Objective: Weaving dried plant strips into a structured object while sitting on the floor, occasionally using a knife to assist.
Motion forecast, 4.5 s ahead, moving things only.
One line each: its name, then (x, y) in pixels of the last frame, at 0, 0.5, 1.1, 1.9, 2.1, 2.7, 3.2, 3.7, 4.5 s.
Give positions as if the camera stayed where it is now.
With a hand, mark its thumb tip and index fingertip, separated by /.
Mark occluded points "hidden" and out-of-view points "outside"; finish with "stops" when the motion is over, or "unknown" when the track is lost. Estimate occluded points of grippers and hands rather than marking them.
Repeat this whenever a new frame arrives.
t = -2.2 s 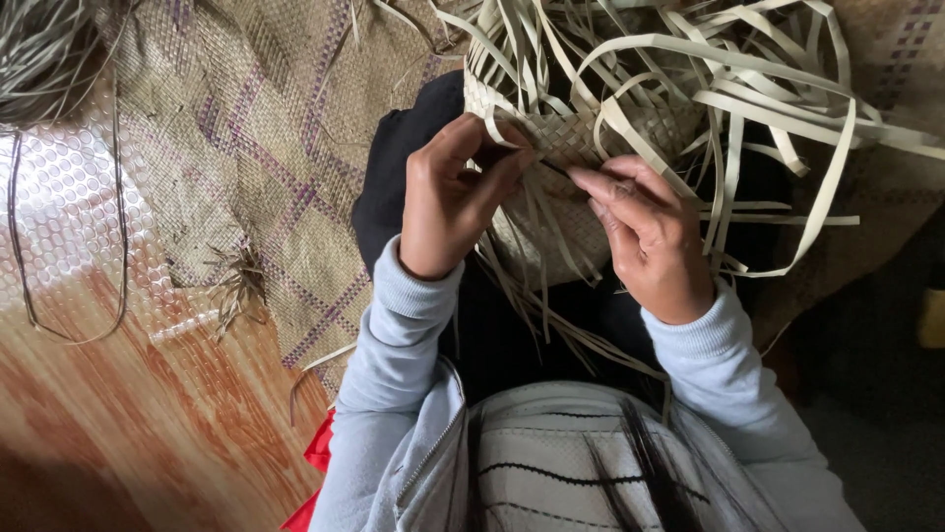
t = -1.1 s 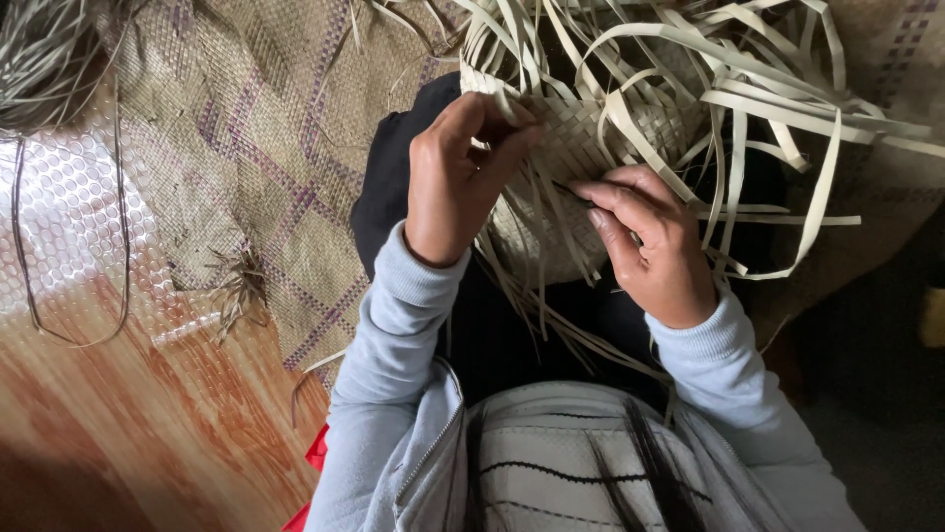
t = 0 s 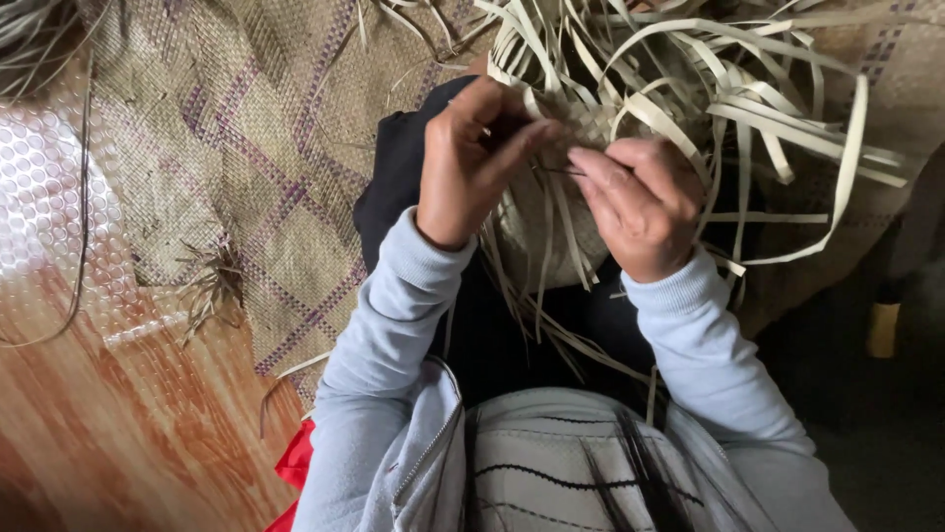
partly woven basket with loose strips: (583, 148) (578, 150) (603, 152) (597, 144) (567, 127) (546, 127) (558, 123) (561, 109) (549, 130)
small black-handled awl: (567, 173) (560, 185) (575, 233) hidden hidden (739, 292) (596, 222) hidden hidden
left hand: (557, 130)/(529, 127) (575, 143)/(524, 62) (579, 142)/(545, 48) (559, 123)/(543, 86) (569, 176)/(544, 173) (489, 189)/(476, 159) (549, 200)/(557, 185) (562, 226)/(570, 221) (559, 225)/(558, 225)
right hand: (577, 161)/(575, 153) (577, 165)/(583, 175) (596, 214)/(595, 219) (588, 239)/(624, 217) (609, 198)/(604, 146) (695, 295)/(689, 286) (579, 219)/(589, 183) outside outside

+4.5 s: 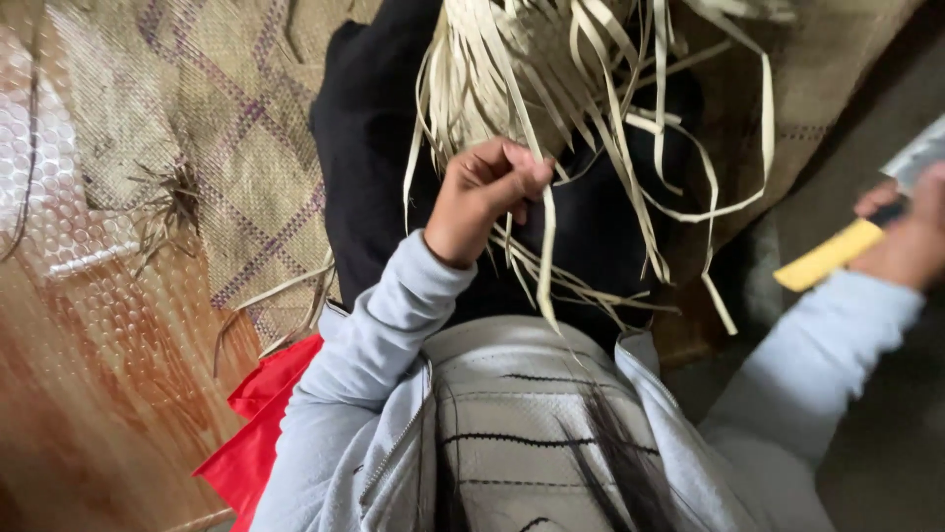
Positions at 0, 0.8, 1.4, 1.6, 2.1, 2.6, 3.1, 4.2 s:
partly woven basket with loose strips: (529, 62) (517, 53) (520, 57) (519, 54) (524, 59) (537, 56) (579, 56) (579, 56)
yellow-handled knife: (883, 211) (578, 195) (583, 193) (584, 191) (586, 199) (556, 208) (671, 184) (904, 170)
left hand: (539, 174)/(538, 174) (564, 184)/(546, 176) (565, 190)/(541, 174) (564, 189)/(539, 174) (548, 175)/(549, 181) (503, 156)/(540, 177) (422, 216)/(430, 212) outside/(752, 483)
right hand: (942, 174)/(921, 177) (590, 216)/(595, 237) (569, 219)/(579, 225) (560, 227)/(575, 242) (565, 232)/(579, 253) (534, 235)/(558, 266) (655, 228)/(649, 228) (911, 197)/(924, 187)

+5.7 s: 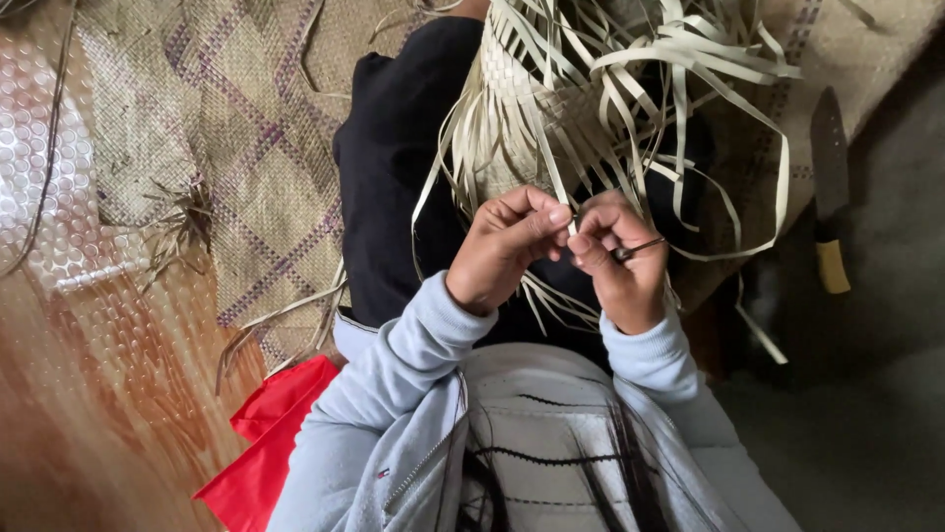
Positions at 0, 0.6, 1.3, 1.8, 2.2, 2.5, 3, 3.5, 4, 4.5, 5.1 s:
partly woven basket with loose strips: (549, 103) (545, 101) (556, 108) (562, 104) (562, 105) (569, 109) (580, 104) (570, 118) (581, 122) (572, 121) (571, 117)
small black-handled awl: (632, 251) (628, 306) (597, 151) (583, 174) hidden hidden hidden hidden (598, 164) (578, 138) (572, 131)
left hand: (560, 213)/(563, 216) (537, 186)/(545, 195) (534, 178)/(537, 163) (546, 135)/(543, 148) (547, 149)/(535, 149) (529, 140)/(527, 151) (577, 255)/(570, 242) (464, 58)/(469, 54) (517, 66)/(523, 50) (562, 126)/(559, 103) (555, 114)/(546, 108)
right hand: (574, 229)/(579, 238) (572, 279)/(587, 296) (554, 136)/(546, 132) (563, 141)/(553, 134) (559, 171)/(555, 169) (570, 216)/(570, 216) (587, 260)/(587, 260) (576, 248)/(575, 241) (589, 193)/(591, 167) (589, 184)/(588, 158) (581, 178)/(572, 151)

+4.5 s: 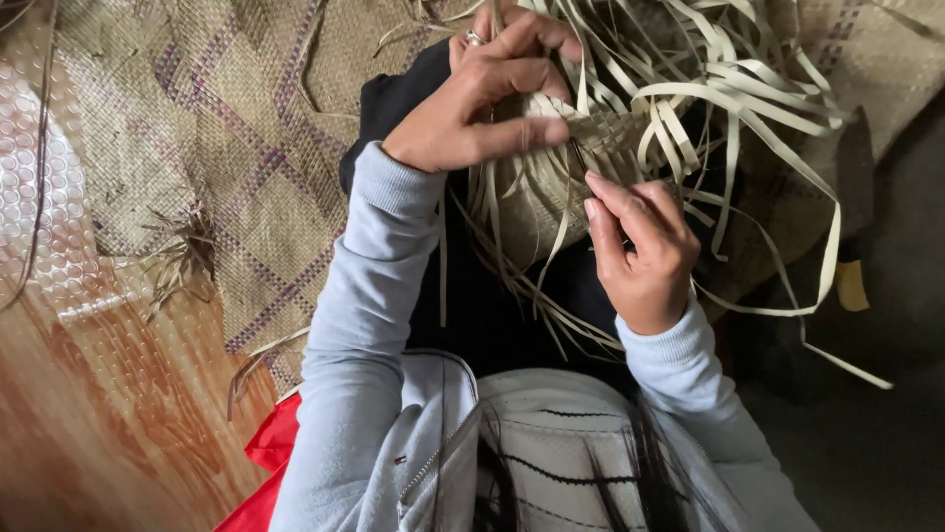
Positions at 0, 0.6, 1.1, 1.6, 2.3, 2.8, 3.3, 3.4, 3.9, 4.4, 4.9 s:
partly woven basket with loose strips: (576, 140) (575, 137) (562, 144) (547, 158) (547, 158) (538, 150) (541, 162) (541, 155) (552, 146) (558, 147) (560, 151)
small black-handled awl: (583, 163) (577, 156) (560, 161) (563, 218) (563, 218) (563, 218) (563, 218) (563, 209) (569, 195) stops
left hand: (565, 143)/(562, 117) (557, 132)/(549, 124) (544, 136)/(547, 135) (430, 240)/(420, 208) (515, 250)/(536, 202) (516, 262)/(508, 258) (464, 147)/(462, 144) (462, 137)/(460, 135) (482, 147)/(477, 146) (496, 139)/(482, 147) (516, 134)/(504, 134)
right hand: (592, 200)/(592, 175) (584, 194)/(576, 168) (573, 183)/(573, 166) (570, 253)/(573, 231) (521, 271)/(514, 267) (531, 267)/(537, 269) (548, 214)/(575, 189) (549, 198)/(567, 176) (558, 199)/(562, 173) (564, 204)/(565, 178) (567, 215)/(569, 179)

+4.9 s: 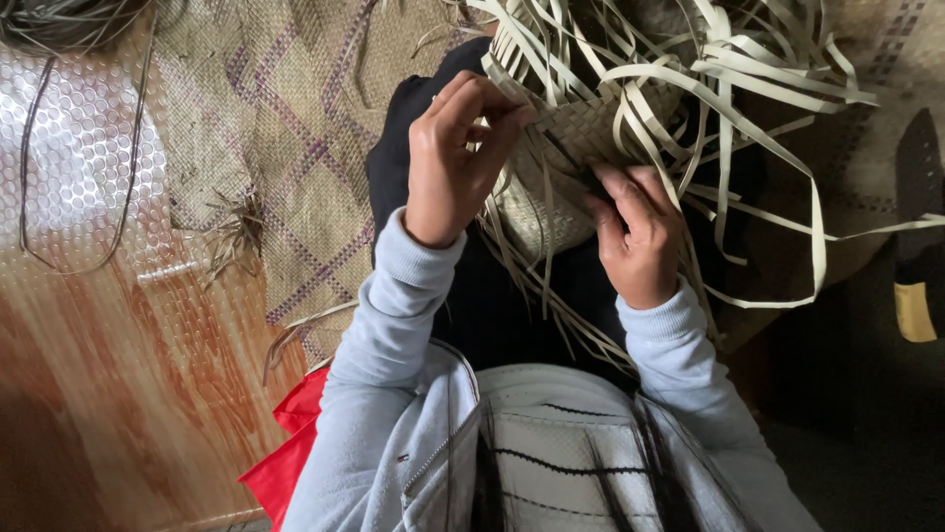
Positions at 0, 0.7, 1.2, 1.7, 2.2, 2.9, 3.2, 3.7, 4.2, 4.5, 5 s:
partly woven basket with loose strips: (570, 130) (577, 133) (569, 131) (568, 129) (571, 135) (572, 138) (579, 143) (619, 138) (590, 144) (583, 133) (573, 129)
small black-handled awl: (580, 171) (589, 180) (619, 217) (608, 225) (622, 198) (600, 171) (599, 169) (638, 155) (626, 168) (617, 173) (624, 191)
left hand: (532, 116)/(518, 115) (543, 129)/(523, 127) (542, 114)/(530, 105) (568, 116)/(558, 100) (574, 113)/(559, 99) (569, 136)/(571, 111) (572, 154)/(579, 120) (594, 144)/(575, 114) (568, 137)/(549, 108) (558, 126)/(543, 85) (547, 116)/(523, 98)
right hand: (590, 200)/(590, 163) (597, 207)/(599, 176) (612, 221)/(620, 200) (607, 230)/(616, 204) (614, 187)/(623, 153) (596, 177)/(609, 164) (589, 181)/(601, 172) (583, 148)/(592, 152) (575, 156)/(585, 156) (580, 154)/(585, 164) (596, 183)/(602, 187)

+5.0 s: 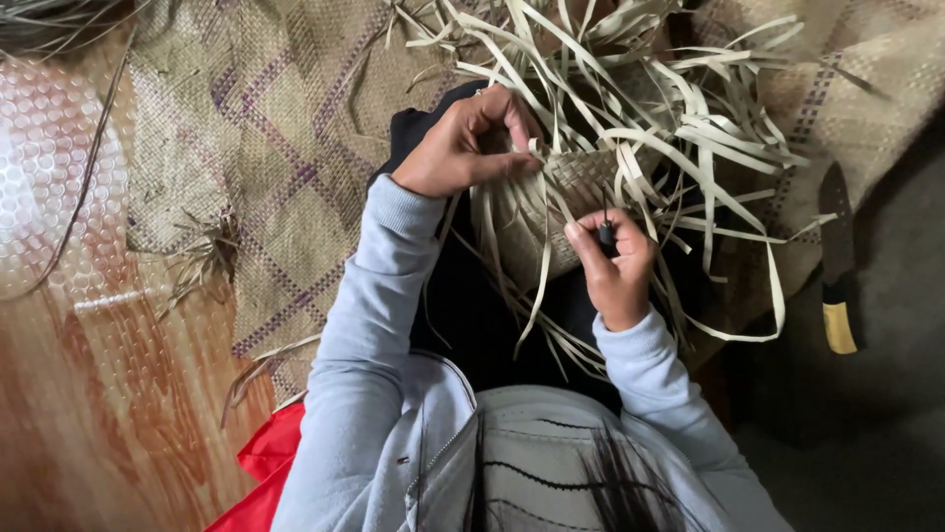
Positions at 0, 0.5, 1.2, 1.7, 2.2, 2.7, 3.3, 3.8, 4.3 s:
partly woven basket with loose strips: (561, 180) (552, 180) (542, 168) (545, 162) (553, 169) (554, 181) stops
small black-handled awl: (607, 231) (617, 244) (593, 263) (597, 270) (553, 299) (577, 237) (555, 195) (554, 187) (550, 187)
left hand: (536, 170)/(517, 154) (505, 153)/(515, 145) (536, 146)/(545, 92) (530, 129)/(466, 41) (517, 174)/(530, 156) (519, 147)/(517, 120) (518, 155)/(524, 137) (519, 168)/(532, 155) (518, 174)/(526, 153)
right hand: (571, 232)/(576, 235) (585, 247)/(589, 250) (563, 261)/(570, 263) (563, 273)/(566, 281) (512, 299)/(517, 298) (580, 250)/(571, 225) (578, 243)/(559, 199) (581, 236)/(558, 195) (576, 232)/(556, 197)

